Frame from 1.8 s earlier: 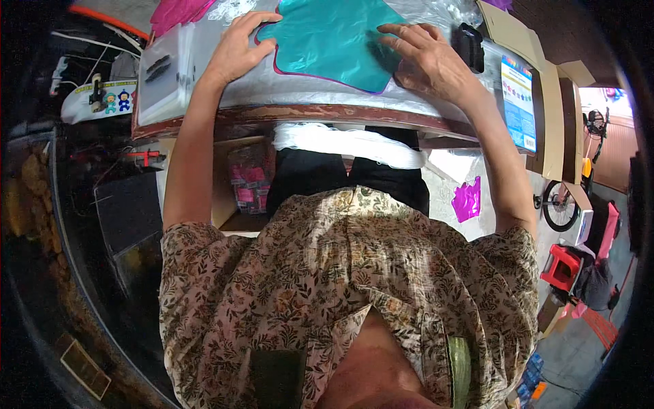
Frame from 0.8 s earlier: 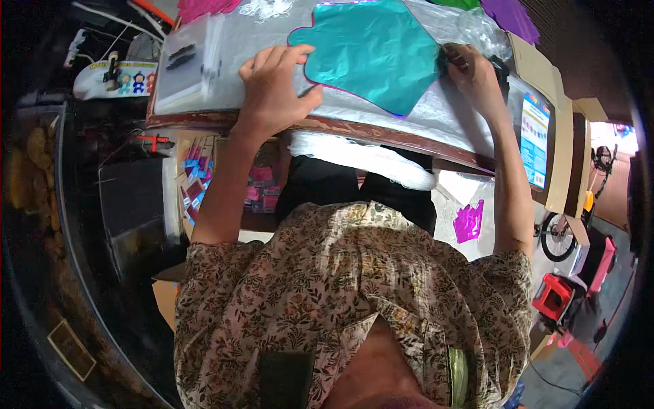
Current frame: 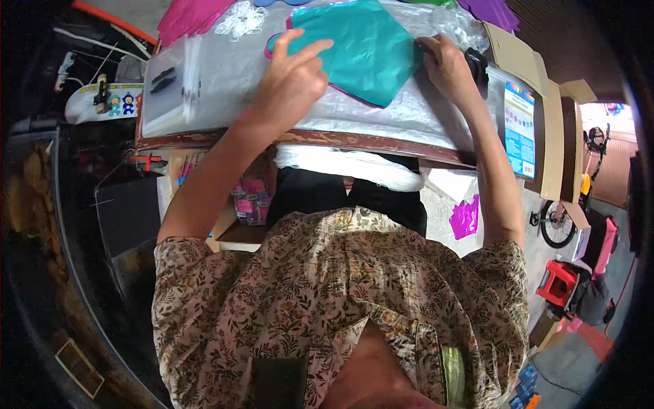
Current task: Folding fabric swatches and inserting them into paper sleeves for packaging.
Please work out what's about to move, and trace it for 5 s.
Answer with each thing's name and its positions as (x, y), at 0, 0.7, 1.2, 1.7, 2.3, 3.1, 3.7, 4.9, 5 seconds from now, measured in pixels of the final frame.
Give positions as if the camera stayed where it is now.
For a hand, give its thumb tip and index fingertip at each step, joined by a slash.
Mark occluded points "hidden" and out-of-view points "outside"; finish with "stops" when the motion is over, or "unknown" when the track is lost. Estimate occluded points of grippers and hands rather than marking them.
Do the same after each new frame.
left hand: (311, 84)/(312, 84) (276, 40)/(283, 33) (281, 42)/(284, 36) (280, 42)/(284, 34) (279, 43)/(284, 31) (279, 59)/(289, 41) (300, 86)/(315, 73) (300, 71)/(297, 56) (304, 67)/(298, 56)
right hand: (429, 56)/(419, 39) (440, 71)/(431, 43) (437, 67)/(430, 46) (436, 67)/(429, 47) (434, 67)/(421, 45) (421, 82)/(401, 65) (423, 86)/(400, 69) (417, 79)/(415, 70) (415, 78)/(416, 74)

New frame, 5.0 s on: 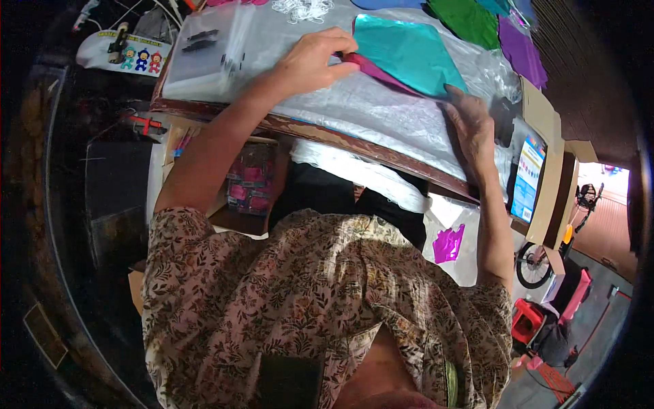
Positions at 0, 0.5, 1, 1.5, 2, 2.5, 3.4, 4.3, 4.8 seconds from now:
stack of teal and pink foil sheets: (403, 59) (399, 65) (395, 66) (397, 78) (398, 77) (398, 69) (387, 66) (384, 57) (389, 64)
left hand: (351, 69)/(348, 56) (355, 63)/(337, 62) (343, 73)/(331, 64) (333, 77)/(338, 62) (333, 82)/(343, 64) (339, 76)/(339, 66) (336, 67)/(323, 62) (331, 57)/(327, 43) (336, 63)/(337, 51)
right hand: (448, 109)/(450, 105) (446, 106)/(449, 110) (443, 108)/(447, 114) (443, 126)/(449, 117) (447, 126)/(445, 112) (443, 121)/(443, 112) (431, 107)/(436, 109) (420, 111)/(411, 79) (389, 127)/(397, 85)

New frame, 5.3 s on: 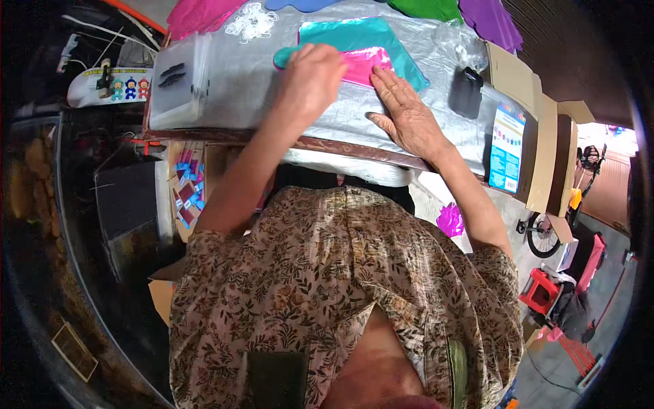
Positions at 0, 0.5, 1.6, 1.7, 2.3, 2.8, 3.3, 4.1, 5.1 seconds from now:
stack of teal and pink foil sheets: (356, 56) (360, 61) (358, 74) (360, 72) (360, 77) stops
left hand: (338, 63)/(334, 56) (353, 78)/(340, 62) (344, 63)/(348, 50) (345, 61)/(348, 48) (349, 59)/(353, 47) (349, 57)/(355, 47) (350, 63)/(349, 60) (358, 61)/(352, 58) (351, 102)/(360, 88)
right hand: (370, 116)/(373, 75) (387, 31)/(392, 18) (377, 89)/(363, 70) (375, 93)/(361, 74) (375, 102)/(369, 80) (372, 96)/(368, 88) (366, 93)/(364, 88) (366, 110)/(363, 95) (373, 61)/(389, 56)

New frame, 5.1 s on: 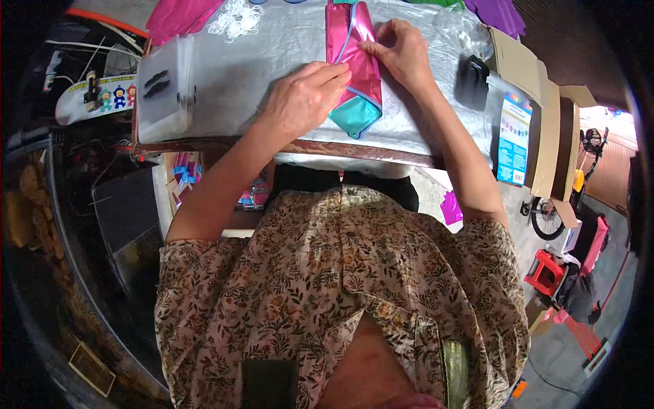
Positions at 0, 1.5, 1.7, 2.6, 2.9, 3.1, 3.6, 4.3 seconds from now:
stack of teal and pink foil sheets: (354, 61) (354, 66) (350, 66) (346, 48) (347, 30) (346, 24) (348, 22) (329, 74)
left hand: (340, 92)/(349, 75) (337, 88)/(345, 74) (323, 74)/(336, 65) (327, 74)/(328, 63) (333, 55)/(317, 52) (339, 39)/(317, 42) (346, 32)/(312, 36) (331, 59)/(332, 48)
right hand: (363, 43)/(380, 36) (386, 73)/(367, 62) (385, 70)/(364, 63) (376, 64)/(369, 55) (371, 52)/(372, 49) (369, 46)/(373, 46) (370, 44)/(375, 45) (366, 100)/(368, 99)

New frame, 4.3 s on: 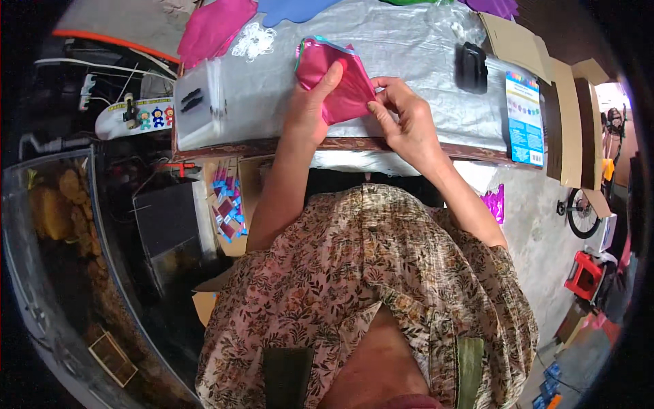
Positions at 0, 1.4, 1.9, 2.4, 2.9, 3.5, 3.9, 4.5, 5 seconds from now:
stack of teal and pink foil sheets: (337, 82) (349, 99) (349, 101) (338, 97) (360, 102) (391, 74) (380, 85) (376, 62) (367, 87)
left hand: (336, 68)/(338, 59) (358, 90)/(351, 76) (358, 89)/(353, 77) (333, 73)/(334, 68) (368, 84)/(366, 80) (372, 108)/(368, 80) (365, 82)/(371, 68) (347, 68)/(342, 58) (351, 106)/(346, 104)
right hand: (373, 101)/(376, 100) (371, 86)/(370, 83) (374, 85)/(371, 85) (377, 107)/(375, 110) (388, 92)/(387, 93) (419, 66)/(414, 65) (414, 73)/(409, 72) (408, 63)/(406, 55) (404, 98)/(397, 91)

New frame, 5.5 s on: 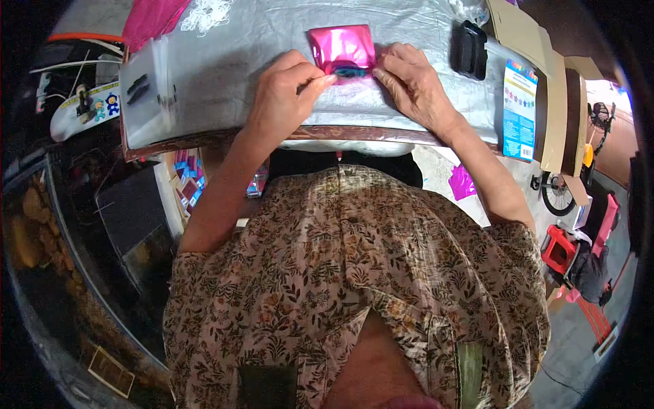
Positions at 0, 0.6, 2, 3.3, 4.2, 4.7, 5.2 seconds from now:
stack of teal and pink foil sheets: (343, 51) (342, 55) (339, 53) (339, 45) (367, 63) (437, 84) (496, 138)
left hand: (332, 83)/(321, 81) (327, 74)/(313, 77) (325, 26)/(303, 17) (314, 53)/(316, 49) (341, 25)/(342, 33) (447, 40)/(445, 34) (477, 27)/outside
right hand: (379, 73)/(381, 67) (373, 70)/(378, 68) (334, 111)/(337, 73) (364, 60)/(360, 42) (398, 44)/(390, 48) (456, 98)/(454, 94) (511, 150)/(508, 146)

